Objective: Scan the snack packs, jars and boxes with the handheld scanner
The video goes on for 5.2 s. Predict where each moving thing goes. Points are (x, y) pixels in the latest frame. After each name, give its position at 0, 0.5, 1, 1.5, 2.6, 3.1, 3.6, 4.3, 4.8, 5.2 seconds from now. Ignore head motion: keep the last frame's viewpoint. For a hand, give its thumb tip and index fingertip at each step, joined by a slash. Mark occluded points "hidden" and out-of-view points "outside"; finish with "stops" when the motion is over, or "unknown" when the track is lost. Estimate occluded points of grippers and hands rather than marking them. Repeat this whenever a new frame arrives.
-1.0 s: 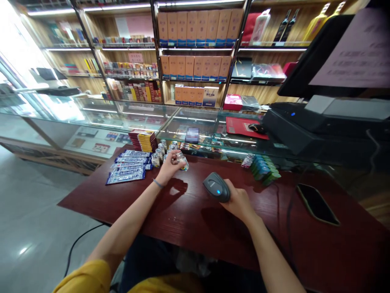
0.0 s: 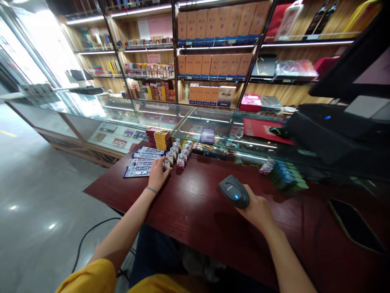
gray handheld barcode scanner: (234, 191) (236, 190) (254, 182) (311, 184) (340, 191) (302, 182) (267, 187) (228, 194) (233, 189) (234, 189)
small clear jar of pink candy: (267, 168) (267, 168) (267, 168) (267, 168) (258, 167) (222, 170) (202, 167) (201, 167) (195, 159) (178, 167)
left hand: (169, 168)/(167, 158) (172, 168)/(164, 153) (188, 169)/(187, 158) (248, 168)/(248, 156) (262, 171)/(262, 160) (226, 170)/(221, 160) (202, 164)/(201, 155) (201, 163)/(201, 156) (198, 161)/(193, 148) (181, 171)/(180, 162)
right hand: (238, 201)/(237, 190) (238, 200)/(238, 189) (251, 191)/(255, 181) (297, 187)/(298, 190) (316, 191)/(316, 200) (285, 186)/(287, 195) unknown

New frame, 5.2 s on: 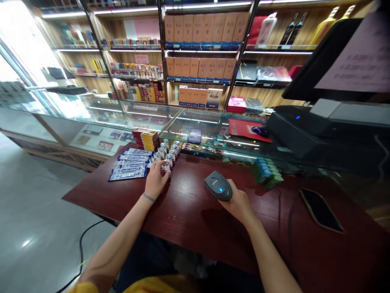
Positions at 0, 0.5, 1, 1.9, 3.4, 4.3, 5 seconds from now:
gray handheld barcode scanner: (219, 186) (218, 186) (219, 186) (288, 177) (249, 177) (212, 191) (223, 185)
small blue-green box: hidden hidden hidden hidden (194, 165) (189, 164) (188, 152)
left hand: (168, 171)/(167, 162) (168, 172)/(169, 163) (169, 171)/(169, 160) (233, 172)/(236, 164) (195, 161)/(195, 156) (189, 159)/(190, 155) (191, 156)/(187, 149)
right hand: (220, 196)/(221, 185) (219, 196)/(220, 185) (220, 196)/(222, 185) (273, 180)/(276, 184) (242, 185)/(250, 176) (216, 201)/(216, 188) (224, 194)/(227, 184)

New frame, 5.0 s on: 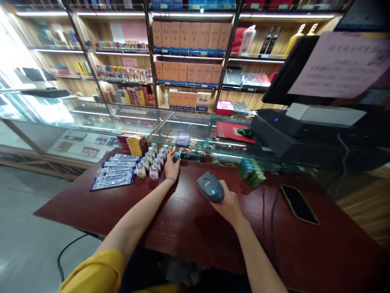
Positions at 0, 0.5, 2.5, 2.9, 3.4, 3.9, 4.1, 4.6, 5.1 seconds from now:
gray handheld barcode scanner: (210, 187) (217, 186) hidden (307, 188) (297, 184) (242, 177) (214, 185) (199, 199) (204, 192)
small blue-green box: hidden hidden hidden (248, 171) (233, 170) (186, 167) (180, 167) (180, 165) (177, 163)
left hand: (180, 159)/(175, 153) (179, 154)/(175, 152) (234, 169)/(234, 160) (247, 176)/(251, 167) (233, 168)/(229, 163) (186, 164)/(187, 157) (179, 164)/(180, 157) (179, 163)/(180, 158) (179, 164)/(176, 156)

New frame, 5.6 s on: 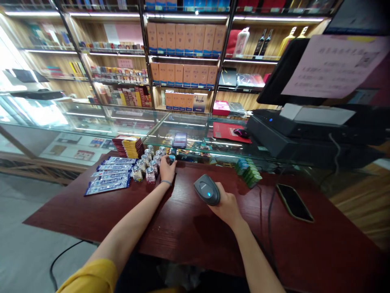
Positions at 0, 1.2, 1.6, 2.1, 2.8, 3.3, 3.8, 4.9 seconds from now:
gray handheld barcode scanner: (207, 190) (211, 190) (214, 186) (256, 177) (299, 187) (297, 186) hidden (205, 194)
small blue-green box: hidden hidden hidden hidden (244, 166) (236, 167) (194, 168) (180, 169)
left hand: (176, 161)/(170, 156) (177, 158)/(172, 152) (180, 157)/(171, 149) (211, 166)/(207, 156) (245, 173)/(246, 163) (240, 168)/(236, 163) (196, 165)/(195, 158) (179, 166)/(179, 158)
right hand: (210, 198)/(211, 189) (212, 199)/(213, 188) (214, 195)/(217, 188) (245, 182)/(249, 177) (282, 185)/(283, 191) (280, 185)/(282, 191) unknown

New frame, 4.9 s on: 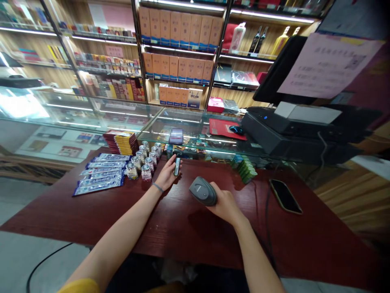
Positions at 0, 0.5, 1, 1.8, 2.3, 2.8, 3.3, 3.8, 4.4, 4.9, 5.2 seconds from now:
gray handheld barcode scanner: (203, 191) (208, 186) (210, 185) (212, 185) (219, 179) (248, 179) (285, 179) (287, 181) (278, 177) (230, 178) (197, 194)
small blue-green box: (177, 166) (167, 159) (167, 153) stops
small blue-green box: hidden hidden hidden hidden hidden hidden (240, 161) (238, 162) (207, 158) (172, 165) (169, 164)
left hand: (176, 163)/(175, 155) (172, 160)/(167, 154) (172, 157)/(167, 150) (172, 155)/(165, 151) (176, 155)/(169, 147) (208, 162)/(205, 154) (237, 166)/(239, 155) (238, 166)/(240, 160) (207, 158)/(202, 153) (171, 159)/(173, 156) (169, 158)/(170, 155)
right hand: (207, 202)/(205, 190) (211, 197)/(210, 185) (212, 195)/(212, 186) (213, 195)/(214, 184) (217, 189)/(219, 181) unknown

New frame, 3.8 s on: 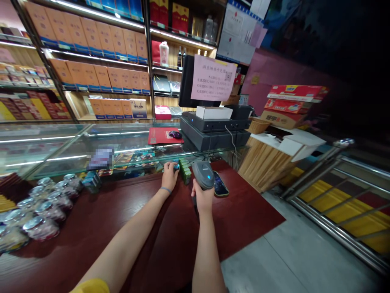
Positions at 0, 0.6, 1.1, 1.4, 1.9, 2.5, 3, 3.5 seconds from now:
gray handheld barcode scanner: (204, 174) (196, 174) (158, 190) (126, 223) (126, 225) (129, 219) (131, 215) (132, 215)
small blue-green box: (177, 167) (138, 175) (94, 198) (89, 199) (88, 199) (84, 195) (85, 193) (86, 190)
left hand: (177, 170)/(178, 164) (138, 175)/(132, 170) (89, 191)/(95, 186) (85, 192)/(91, 186) (84, 192)/(89, 187) (91, 195)/(84, 188) (94, 193)/(81, 194) (95, 190)/(84, 191)
right hand: (193, 179)/(197, 184) (186, 180)/(194, 182) (153, 201)/(160, 185) (136, 231)/(130, 211) (136, 232)/(129, 219) (136, 227)/(132, 213) (136, 225)/(134, 211) (136, 224)/(135, 210)

